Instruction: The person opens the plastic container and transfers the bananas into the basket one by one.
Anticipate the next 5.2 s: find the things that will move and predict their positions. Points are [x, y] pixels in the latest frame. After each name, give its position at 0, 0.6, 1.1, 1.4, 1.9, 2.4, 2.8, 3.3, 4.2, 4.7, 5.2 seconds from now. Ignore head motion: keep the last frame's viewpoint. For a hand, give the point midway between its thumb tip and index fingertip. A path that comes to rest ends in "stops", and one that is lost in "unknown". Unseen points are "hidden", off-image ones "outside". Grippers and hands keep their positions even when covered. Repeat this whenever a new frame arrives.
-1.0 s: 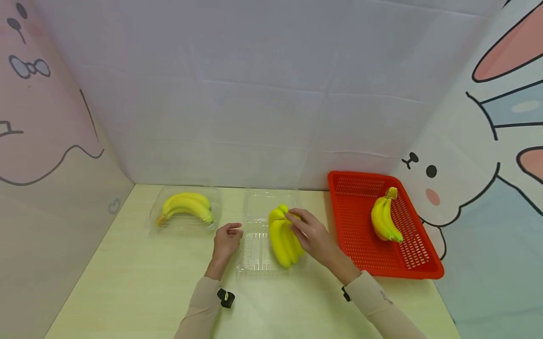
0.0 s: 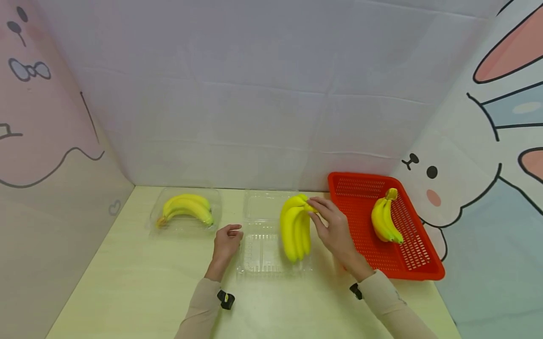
yellow banana bunch: [294, 228] [301, 220] [308, 214] [313, 210] [326, 202] [338, 196] [346, 193] [357, 191] [367, 195] [364, 201] [362, 206]
right hand: [307, 208] [319, 201] [329, 196] [336, 192] [351, 186] [364, 182] [373, 180] [385, 179] [394, 184] [387, 188] [383, 190]

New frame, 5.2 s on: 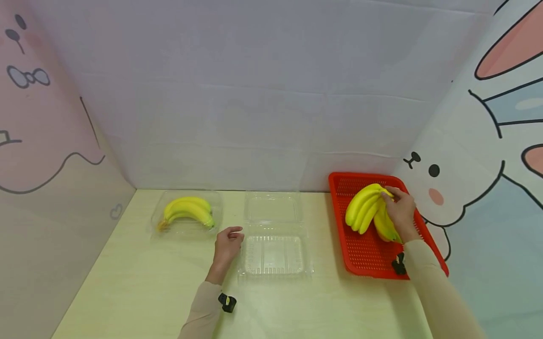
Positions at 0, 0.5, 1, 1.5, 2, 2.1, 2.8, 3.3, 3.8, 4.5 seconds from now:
right hand: [384, 189] [379, 190] [377, 192] [378, 194] [377, 198] [377, 200] [369, 207] [364, 213] [359, 220] [350, 229]

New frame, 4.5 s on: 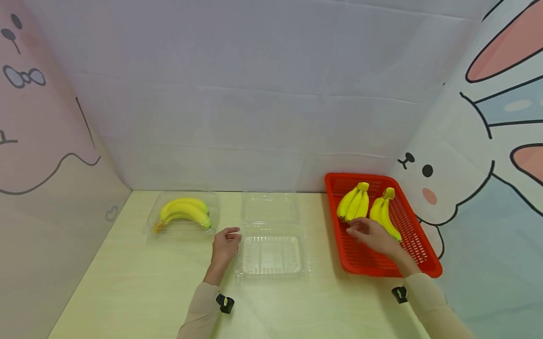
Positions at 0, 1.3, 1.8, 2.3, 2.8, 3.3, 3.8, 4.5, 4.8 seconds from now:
open clear plastic container: [271, 237] [280, 235] [284, 235] [289, 234] [293, 233] stops
left hand: [238, 233] [249, 232] [254, 230] [260, 227] [264, 227] [264, 226] [255, 226] [242, 225] [235, 226]
right hand: [346, 229] [337, 239] stops

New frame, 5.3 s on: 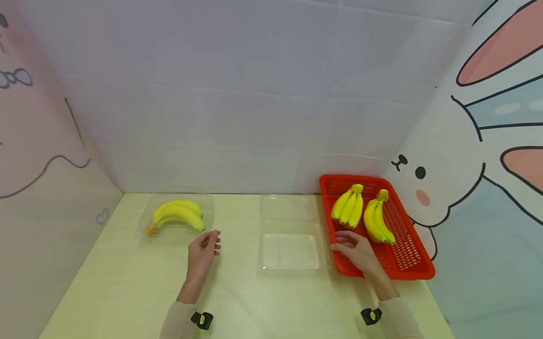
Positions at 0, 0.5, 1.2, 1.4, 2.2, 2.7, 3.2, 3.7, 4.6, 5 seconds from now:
left hand: [218, 233] [208, 234] [191, 237] [187, 238] [174, 239] [168, 238] [168, 238] [169, 238] [172, 240] [174, 243]

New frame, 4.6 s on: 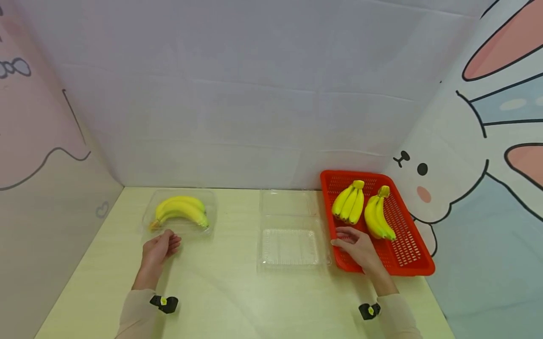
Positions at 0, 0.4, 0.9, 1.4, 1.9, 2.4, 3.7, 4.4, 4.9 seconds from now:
closed clear container of bananas: [180, 213] [182, 215] [183, 219] [185, 223] [186, 227] [186, 232] [191, 245] [194, 250] [195, 255]
left hand: [174, 235] [176, 237] [177, 241] [177, 246] [180, 251] [180, 257] [185, 273] [188, 279] [190, 284]

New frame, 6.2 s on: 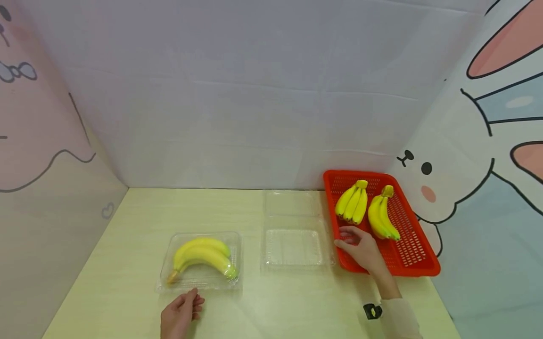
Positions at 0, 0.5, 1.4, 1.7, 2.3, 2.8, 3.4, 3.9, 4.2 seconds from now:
left hand: [197, 293] [193, 295] [181, 297] [178, 296] [169, 292] [162, 286] [155, 280] [149, 277] [149, 276]
right hand: [336, 236] [337, 237] [330, 246] [322, 250] [305, 260] [292, 268] [280, 274] [268, 276] [263, 277]

